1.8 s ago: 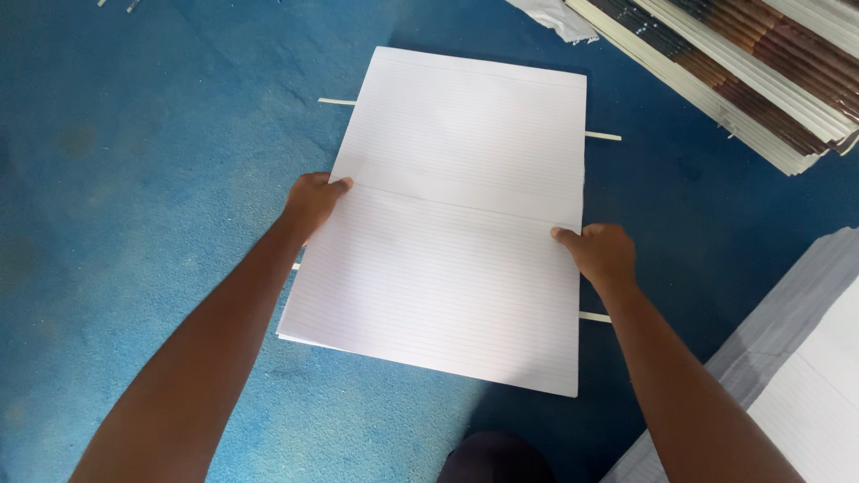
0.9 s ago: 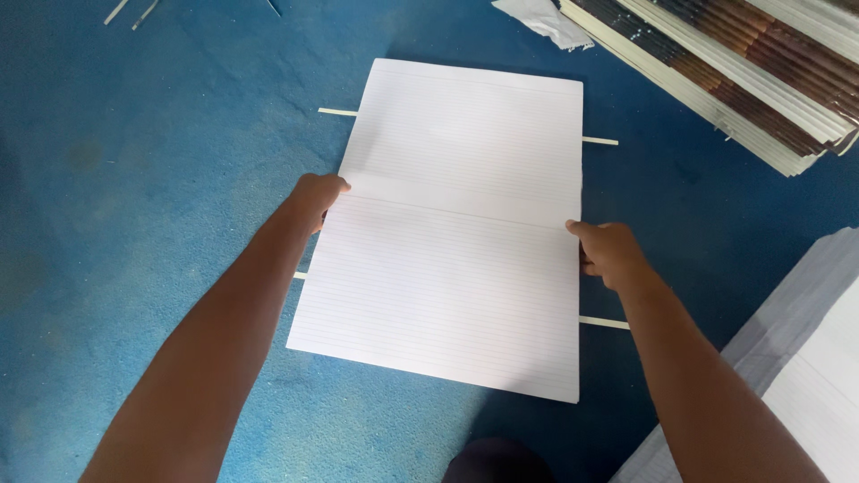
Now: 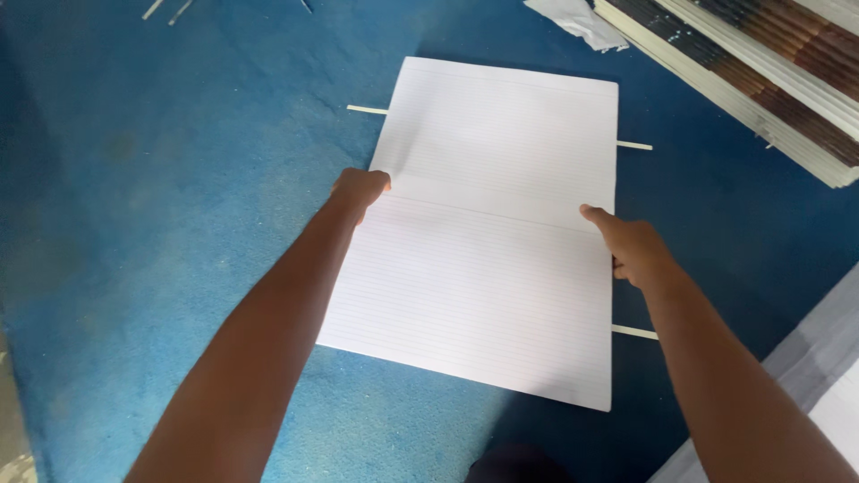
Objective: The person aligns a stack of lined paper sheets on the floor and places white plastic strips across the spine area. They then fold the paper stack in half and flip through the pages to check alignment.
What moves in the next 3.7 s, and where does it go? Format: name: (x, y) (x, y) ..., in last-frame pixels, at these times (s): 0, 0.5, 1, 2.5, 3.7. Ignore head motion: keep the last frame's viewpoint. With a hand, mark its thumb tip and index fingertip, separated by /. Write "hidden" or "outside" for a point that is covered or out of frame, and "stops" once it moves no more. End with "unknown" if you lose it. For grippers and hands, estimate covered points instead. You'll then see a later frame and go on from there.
left hand: (386, 185)/(364, 190) (358, 195)/(349, 200) (345, 255)/(332, 285) (378, 307)/(348, 276) (452, 371)/(443, 339)
right hand: (582, 211)/(608, 242) (625, 225)/(636, 247) (640, 285)/(651, 328) (611, 308)/(622, 355) (514, 176)/(538, 163)

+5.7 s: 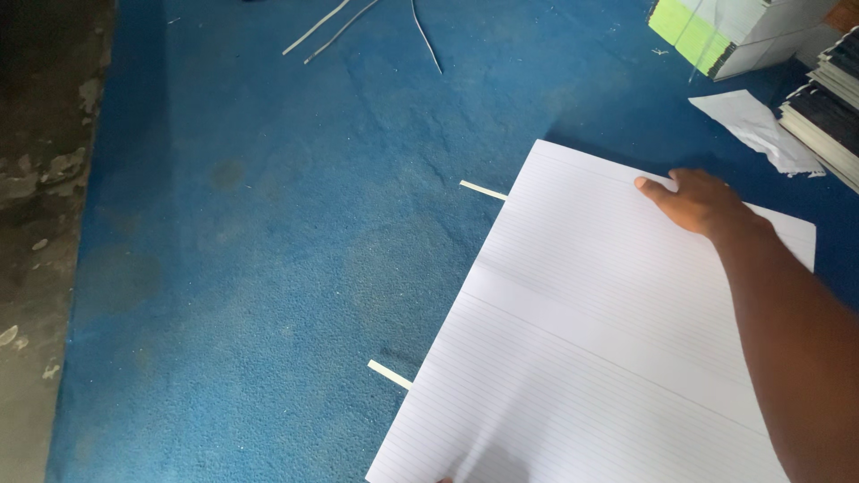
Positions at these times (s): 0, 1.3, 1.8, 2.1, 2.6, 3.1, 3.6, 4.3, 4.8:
right hand: (639, 182)/(677, 174) (640, 197)/(671, 179) (633, 265)/(655, 255) (633, 362)/(656, 367) outside outside outside outside outside

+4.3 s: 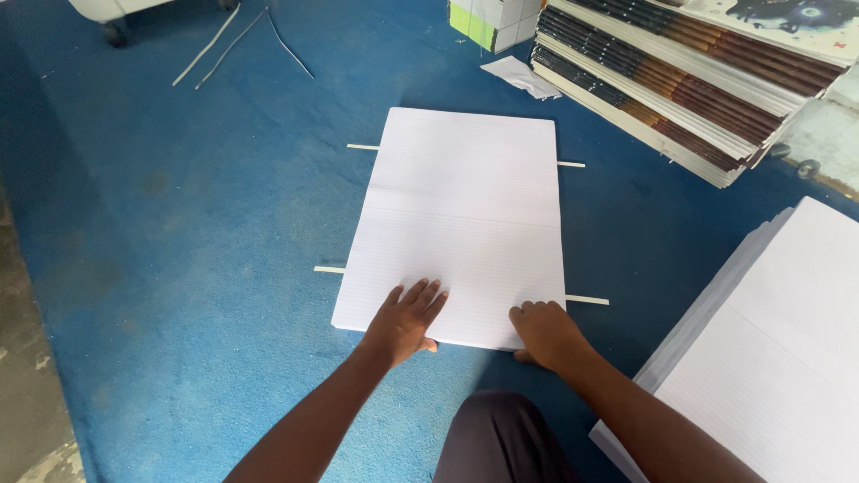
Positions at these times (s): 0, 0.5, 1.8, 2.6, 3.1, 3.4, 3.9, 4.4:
left hand: (436, 354)/(445, 291) (418, 345)/(405, 283) (359, 288)/(345, 293) (375, 216)/(356, 207) (373, 216)/(366, 217) (376, 222)/(365, 210) (391, 211)/(385, 193) (495, 224)/(490, 205)
right hand: (519, 359)/(522, 321) (508, 354)/(531, 327) (558, 318)/(570, 328) (546, 245)/(568, 257) (539, 245)/(554, 266) (539, 257)/(558, 255) (544, 246)/(570, 234) (601, 265)/(622, 254)

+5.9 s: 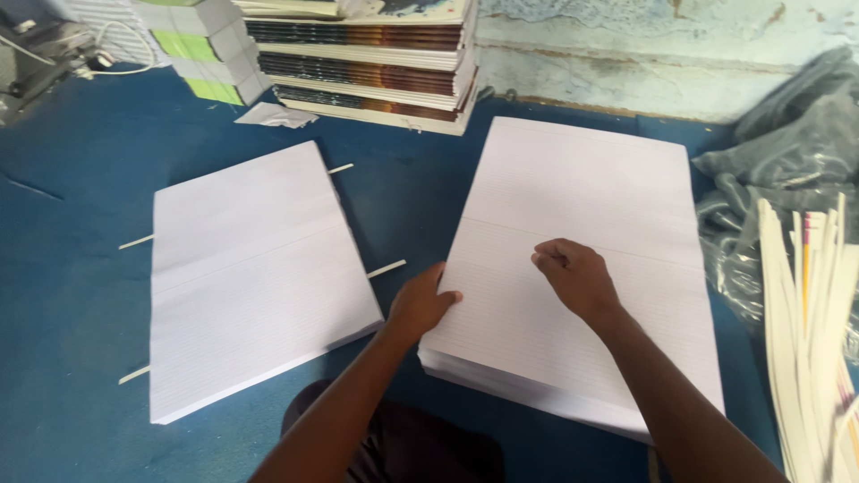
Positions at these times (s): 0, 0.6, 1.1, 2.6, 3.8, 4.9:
white plastic strip with a kink: hidden hidden hidden hidden (854, 321) (655, 253)
white plastic strip: hidden hidden hidden hidden (853, 315) (644, 232)
left hand: (462, 295)/(440, 264) (599, 308)/(596, 279) (681, 338)/(684, 307) (736, 383)/(753, 357) (730, 380)/(743, 351) (620, 244)/(630, 251)
right hand: (537, 257)/(540, 254) (661, 269)/(658, 271) (763, 305)/(763, 308) (837, 378)/(843, 380) (826, 316)/(823, 318) (657, 241)/(660, 241)

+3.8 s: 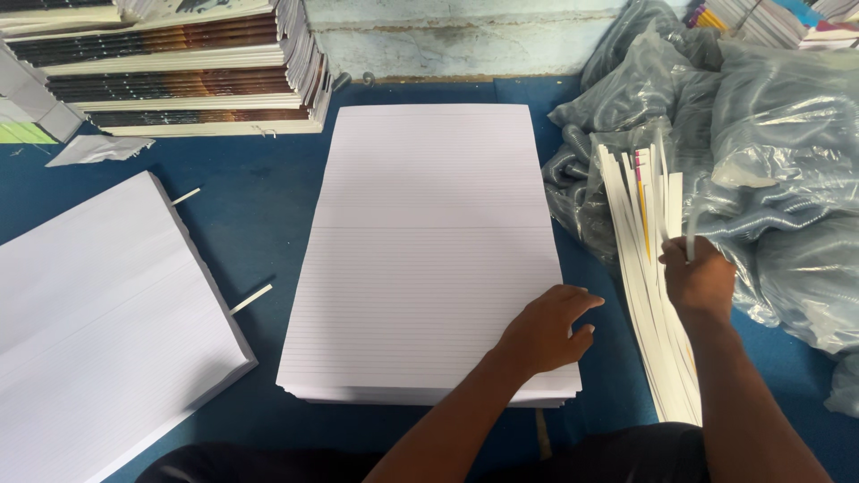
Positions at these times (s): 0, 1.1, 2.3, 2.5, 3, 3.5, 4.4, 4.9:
white plastic strip with a kink: (691, 244) (492, 225) (180, 276) (132, 321) (113, 386) (139, 387) stops
white plastic strip: (690, 239) (480, 205) (272, 232) (252, 244) (269, 240) (265, 257) (263, 267) (263, 269)
left hand: (590, 332)/(598, 300) (455, 225)/(472, 228) (64, 314)/(89, 308) (41, 358)/(65, 352) (41, 416)/(65, 409) (73, 420)/(89, 418) (142, 394)/(137, 383) (152, 396)/(139, 379)
right hand: (669, 245)/(668, 246) (493, 212)/(497, 212) (279, 235)/(282, 230) (257, 242)/(265, 242) (279, 242)/(286, 244) (258, 253)/(274, 260) (256, 263)/(270, 267) (254, 264)/(271, 271)

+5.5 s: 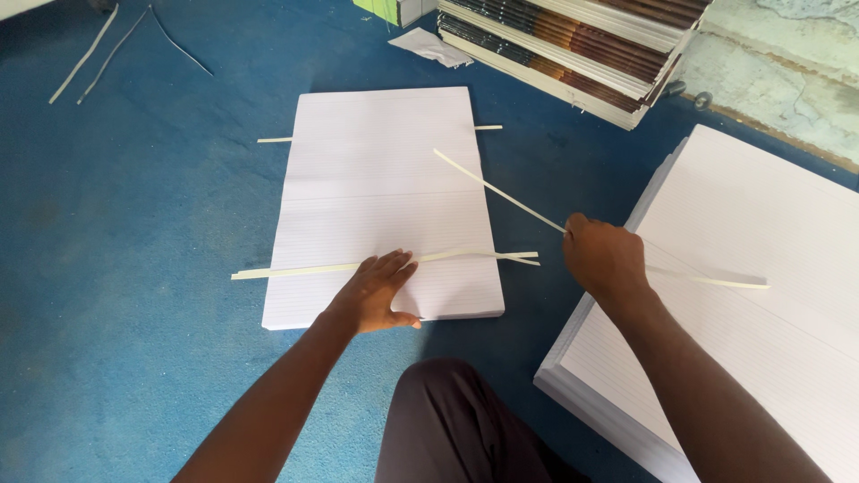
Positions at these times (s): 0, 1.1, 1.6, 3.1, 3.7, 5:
white plastic strip: (574, 236) (471, 222) (388, 190) (387, 123) (394, 127) (388, 123)
left hand: (419, 328)/(412, 263) (433, 201)/(440, 204) (350, 180)/(351, 190) (282, 121)/(281, 130) (287, 122)/(285, 135) (285, 147)/(290, 152)
right hand: (572, 229)/(576, 240) (473, 226)/(475, 226) (511, 211)/(515, 211) (509, 116)/(516, 114) (509, 122)/(517, 119) (460, 129)/(476, 156)

